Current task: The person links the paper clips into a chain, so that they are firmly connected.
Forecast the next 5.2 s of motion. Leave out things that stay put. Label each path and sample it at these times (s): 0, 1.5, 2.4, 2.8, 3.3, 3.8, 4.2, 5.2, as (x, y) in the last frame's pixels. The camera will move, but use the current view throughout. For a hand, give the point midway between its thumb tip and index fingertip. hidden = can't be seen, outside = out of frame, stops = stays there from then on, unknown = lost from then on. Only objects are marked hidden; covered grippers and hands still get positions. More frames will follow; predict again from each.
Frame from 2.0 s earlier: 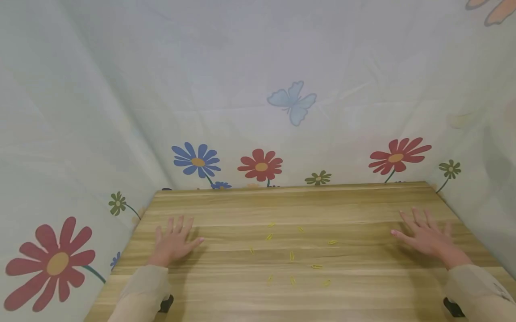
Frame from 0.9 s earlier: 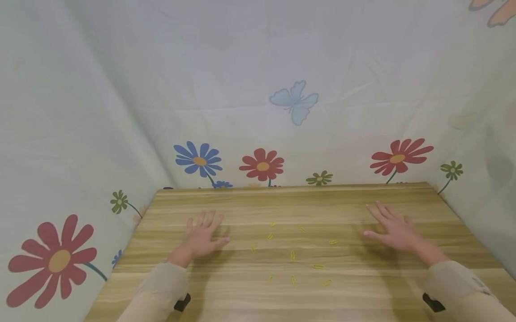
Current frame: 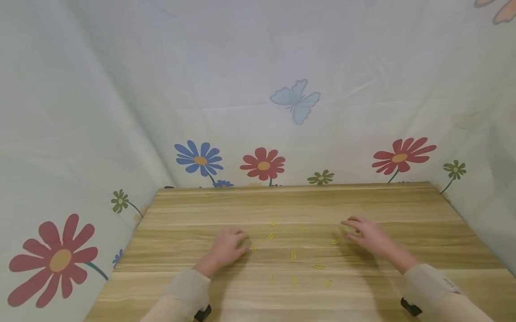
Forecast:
yellow paper clip: (254, 248) (254, 248) (255, 250) (254, 250) (252, 245) (261, 240) (274, 239) (297, 241)
yellow paper clip: (334, 241) (334, 241) (334, 241) (336, 239) (336, 236) (332, 235) (326, 234) (306, 239)
left hand: (245, 240) (249, 245) (247, 248) (247, 248) (247, 245) (253, 238) (267, 238) (288, 239)
right hand: (336, 227) (330, 239) (332, 239) (333, 238) (333, 236) (328, 231) (322, 231) (305, 236)

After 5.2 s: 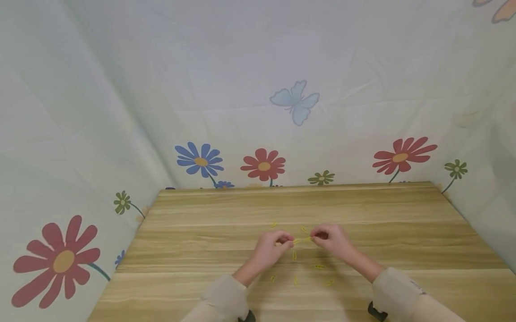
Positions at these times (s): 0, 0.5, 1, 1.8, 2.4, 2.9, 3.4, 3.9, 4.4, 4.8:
yellow paper clip: (306, 239) (303, 240) (302, 240) (304, 239) (303, 241) (301, 242) (299, 244) (297, 246) (282, 242) (275, 243)
left hand: (288, 239) (291, 240) (291, 240) (287, 239) (286, 242) (290, 243) (293, 244) (288, 244) (274, 241) (266, 242)
right hand: (305, 236) (299, 238) (298, 239) (301, 237) (299, 237) (297, 238) (296, 240) (294, 242) (292, 241) (288, 246)

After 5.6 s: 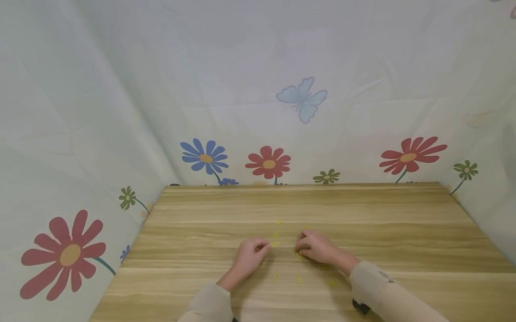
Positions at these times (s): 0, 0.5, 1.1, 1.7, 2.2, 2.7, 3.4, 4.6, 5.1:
yellow paper clip: (275, 244) (275, 245) (276, 245) (282, 243) (289, 242) (293, 240) (292, 242) (290, 245) (294, 247)
yellow paper clip: (298, 254) (299, 254) (301, 246) (302, 239) (299, 238) (295, 239) (295, 240) (297, 243) (299, 244)
left hand: (266, 243) (267, 244) (269, 243) (274, 242) (280, 241) (284, 241) (282, 240) (282, 245) (288, 245)
right hand: (291, 250) (295, 251) (297, 245) (299, 236) (296, 234) (292, 235) (292, 236) (296, 239) (295, 241)

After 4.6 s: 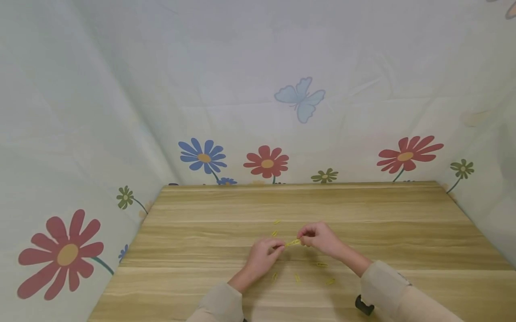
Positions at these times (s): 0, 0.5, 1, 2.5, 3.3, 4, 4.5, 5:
yellow paper clip: (295, 241) (297, 243) (296, 246) (278, 244) (274, 244) stops
yellow paper clip: (298, 278) (298, 278) (298, 278) (298, 278) (297, 278) (296, 278) (295, 280) (298, 268)
left hand: (280, 244) (286, 244) (290, 245) (269, 243) stops
right hand: (294, 238) (293, 239) (292, 241) (293, 258) (292, 277) (292, 274) (293, 276) (293, 265)

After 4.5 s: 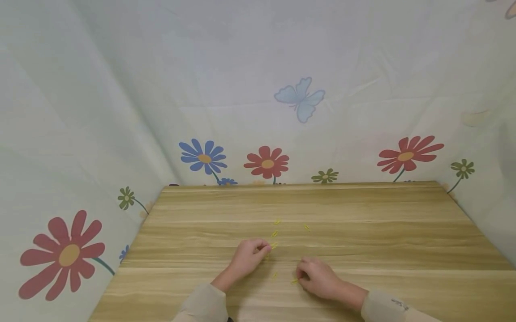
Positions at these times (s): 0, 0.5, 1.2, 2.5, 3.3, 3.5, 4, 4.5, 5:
yellow paper clip: (274, 245) (274, 245) (281, 247) (290, 248) (288, 247) (287, 247) (287, 247) (291, 244) (292, 243)
yellow paper clip: (296, 280) (298, 268) (297, 250) (293, 246) (295, 244) stops
left hand: (267, 246) (267, 245) (274, 247) (283, 247) (279, 247) (279, 247) (279, 247) (284, 245) (288, 242)
right hand: (294, 276) (294, 266) (292, 247) (291, 243) (293, 240) stops

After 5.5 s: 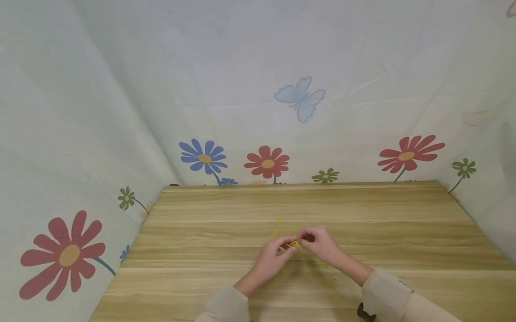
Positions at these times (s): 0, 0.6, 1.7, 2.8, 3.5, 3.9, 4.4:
yellow paper clip: (295, 241) (294, 243) (277, 241) (273, 241) stops
yellow paper clip: (276, 275) (276, 275) (276, 275) (275, 275) (281, 274) (288, 273) (290, 273)
left hand: (291, 241) (287, 244) (269, 240) (265, 240) stops
right hand: (292, 239) (291, 240) (286, 248) (269, 275) (274, 271) (281, 270) (280, 265)

